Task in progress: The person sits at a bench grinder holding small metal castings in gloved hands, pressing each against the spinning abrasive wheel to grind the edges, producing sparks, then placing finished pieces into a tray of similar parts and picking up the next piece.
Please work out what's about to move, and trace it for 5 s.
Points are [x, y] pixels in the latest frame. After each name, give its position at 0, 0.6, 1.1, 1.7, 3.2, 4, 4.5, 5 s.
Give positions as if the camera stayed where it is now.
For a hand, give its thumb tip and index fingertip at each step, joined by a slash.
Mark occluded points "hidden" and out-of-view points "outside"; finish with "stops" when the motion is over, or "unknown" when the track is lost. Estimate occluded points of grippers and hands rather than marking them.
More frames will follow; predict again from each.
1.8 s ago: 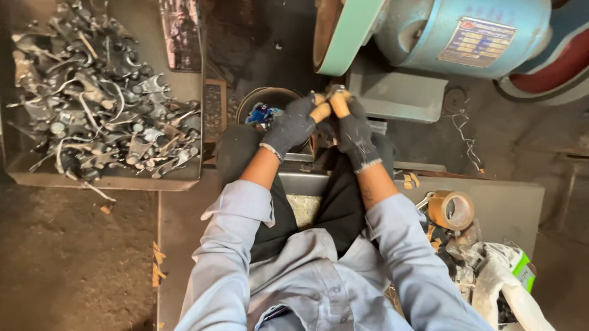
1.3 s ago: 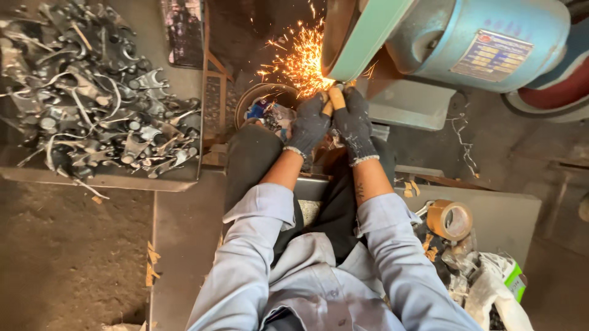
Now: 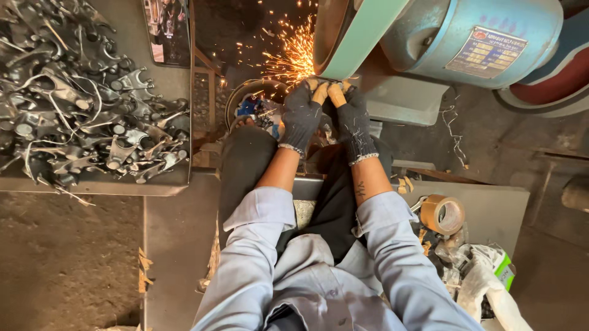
small metal fork casting: [329, 83] [342, 93] [327, 91] [326, 113] [316, 82] [350, 96] [287, 124] [319, 101]
left hand: [322, 89]/[323, 81] [337, 106]/[332, 95] [325, 86]/[334, 91] [323, 141]/[322, 101] [309, 93]/[306, 86] [232, 89]/[231, 70] [231, 107]/[224, 89] [316, 116]/[316, 107]
right hand: [334, 86]/[329, 82] [339, 112]/[343, 95] [325, 110]/[321, 93] [320, 135]/[320, 112] [322, 90]/[318, 93] [340, 104]/[342, 102] [287, 141]/[283, 120] [329, 102]/[309, 104]

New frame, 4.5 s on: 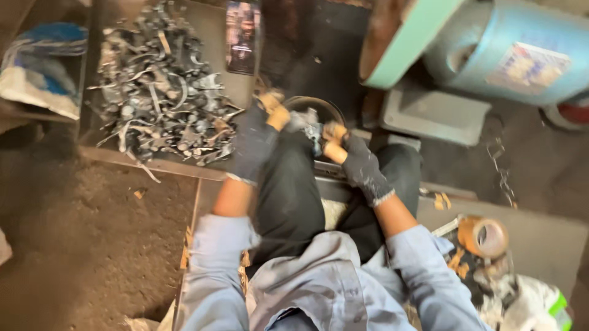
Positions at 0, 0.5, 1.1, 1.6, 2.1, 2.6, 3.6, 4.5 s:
small metal fork casting: [329, 131] [361, 114] [377, 102] [384, 101] [368, 105] [371, 98] [364, 97] [383, 101]
left hand: [284, 112]/[279, 97] [357, 127]/[358, 120] [375, 104]/[375, 102] [382, 103]/[377, 104] [364, 119]/[366, 110] [367, 109]/[364, 105] [360, 104]/[364, 96] [384, 111]/[381, 106]
right hand: [328, 146]/[327, 128] [370, 115]/[352, 116] [384, 107]/[377, 109] [394, 105]/[387, 102] [372, 112]/[366, 109] [371, 103]/[368, 106] [368, 100]/[363, 100] [397, 114]/[392, 109]

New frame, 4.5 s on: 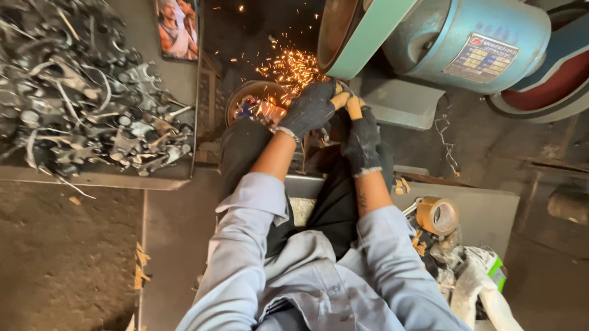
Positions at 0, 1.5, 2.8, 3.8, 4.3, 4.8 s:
small metal fork casting: [341, 87] [327, 132] [330, 108] [345, 78] hidden hidden
left hand: [343, 98]/[340, 93] [338, 158]/[334, 113] [336, 135]/[341, 108] [353, 86]/[354, 91] [323, 160]/[314, 137] [334, 188]/[327, 170]
right hand: [356, 101]/[351, 95] [326, 157]/[324, 133] [335, 115]/[324, 113] [355, 68]/[348, 70] [348, 222]/[326, 194] outside/[317, 330]

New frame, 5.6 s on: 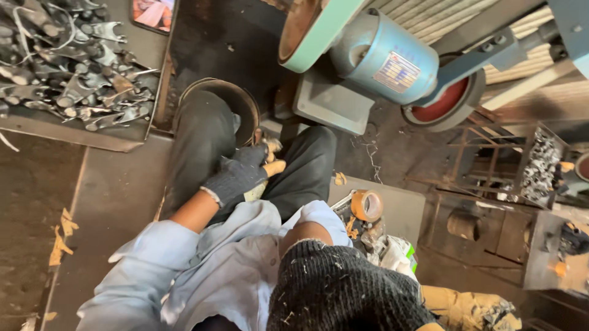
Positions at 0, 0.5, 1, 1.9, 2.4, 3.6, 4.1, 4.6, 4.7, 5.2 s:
small metal fork casting: hidden hidden hidden [268, 127] [271, 122] [279, 85] [292, 91] [288, 101] [286, 111] [274, 84]
left hand: [281, 167]/[275, 151] [137, 62]/[135, 49] [152, 44]/[152, 44] [268, 138]/[267, 128] [269, 130]/[260, 133] [272, 88]/[274, 82] [290, 93]/[286, 91] [291, 110]/[286, 96] [282, 116]/[276, 105] [269, 94]/[266, 88]
right hand: [293, 245]/[278, 224] [266, 175]/[262, 160] [261, 161]/[260, 149] [278, 130]/[283, 115] [287, 125]/[268, 123] [283, 88]/[278, 92] [298, 95]/[293, 94] [294, 106]/[302, 95] [289, 109]/[300, 99] [275, 87]/[275, 89]

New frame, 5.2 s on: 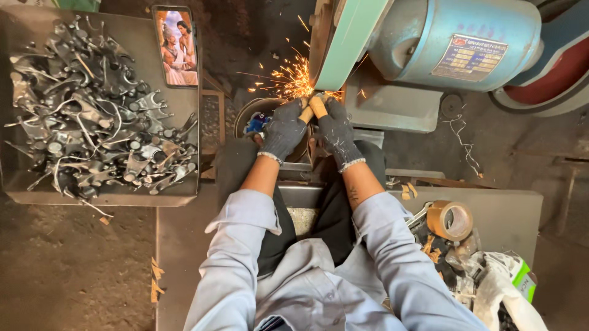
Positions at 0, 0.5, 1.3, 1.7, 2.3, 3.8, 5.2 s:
small metal fork casting: [316, 96] [323, 98] [329, 96] [319, 96] [337, 97] [324, 137] [323, 136]
left hand: [311, 109]/[308, 102] [320, 113]/[316, 107] [327, 113]/[332, 108] [312, 109]/[317, 96] [333, 104]/[332, 97] [317, 155]/[320, 136] [318, 157]/[318, 139]
right hand: [316, 101]/[318, 100] [325, 102]/[322, 104] [320, 100]/[320, 101] [323, 101]/[320, 101] [343, 103]/[340, 98] [315, 145]/[323, 134] [310, 146]/[314, 141]

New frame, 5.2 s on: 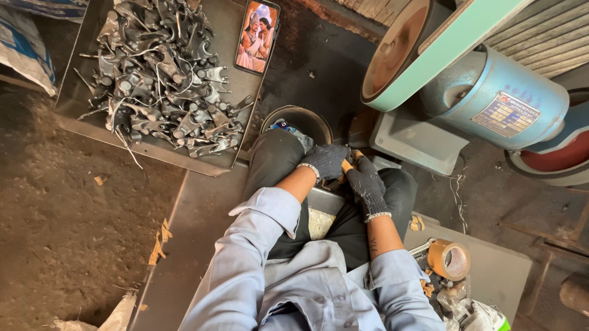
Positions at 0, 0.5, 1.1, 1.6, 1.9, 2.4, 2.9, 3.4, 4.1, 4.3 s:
small metal fork casting: [352, 155] [351, 155] [347, 160] [335, 161] [352, 152] [371, 146] [368, 133] [362, 162] [359, 124] [363, 143]
left hand: [339, 173]/[343, 158] [339, 172]/[344, 158] [293, 113]/[290, 99] [277, 77]/[274, 62] [340, 169]/[347, 145] [370, 165]/[376, 151] [373, 142]/[380, 129] [369, 183]/[368, 147] [360, 135]/[368, 131] [366, 157]/[372, 144]
right hand: [340, 160]/[343, 157] [342, 160]/[345, 155] [337, 168]/[350, 154] [326, 170]/[337, 153] [343, 163]/[358, 148] [367, 163]/[366, 136] [373, 128]/[364, 119] [363, 169]/[353, 159] [352, 136]/[352, 127] [376, 145]/[349, 138]

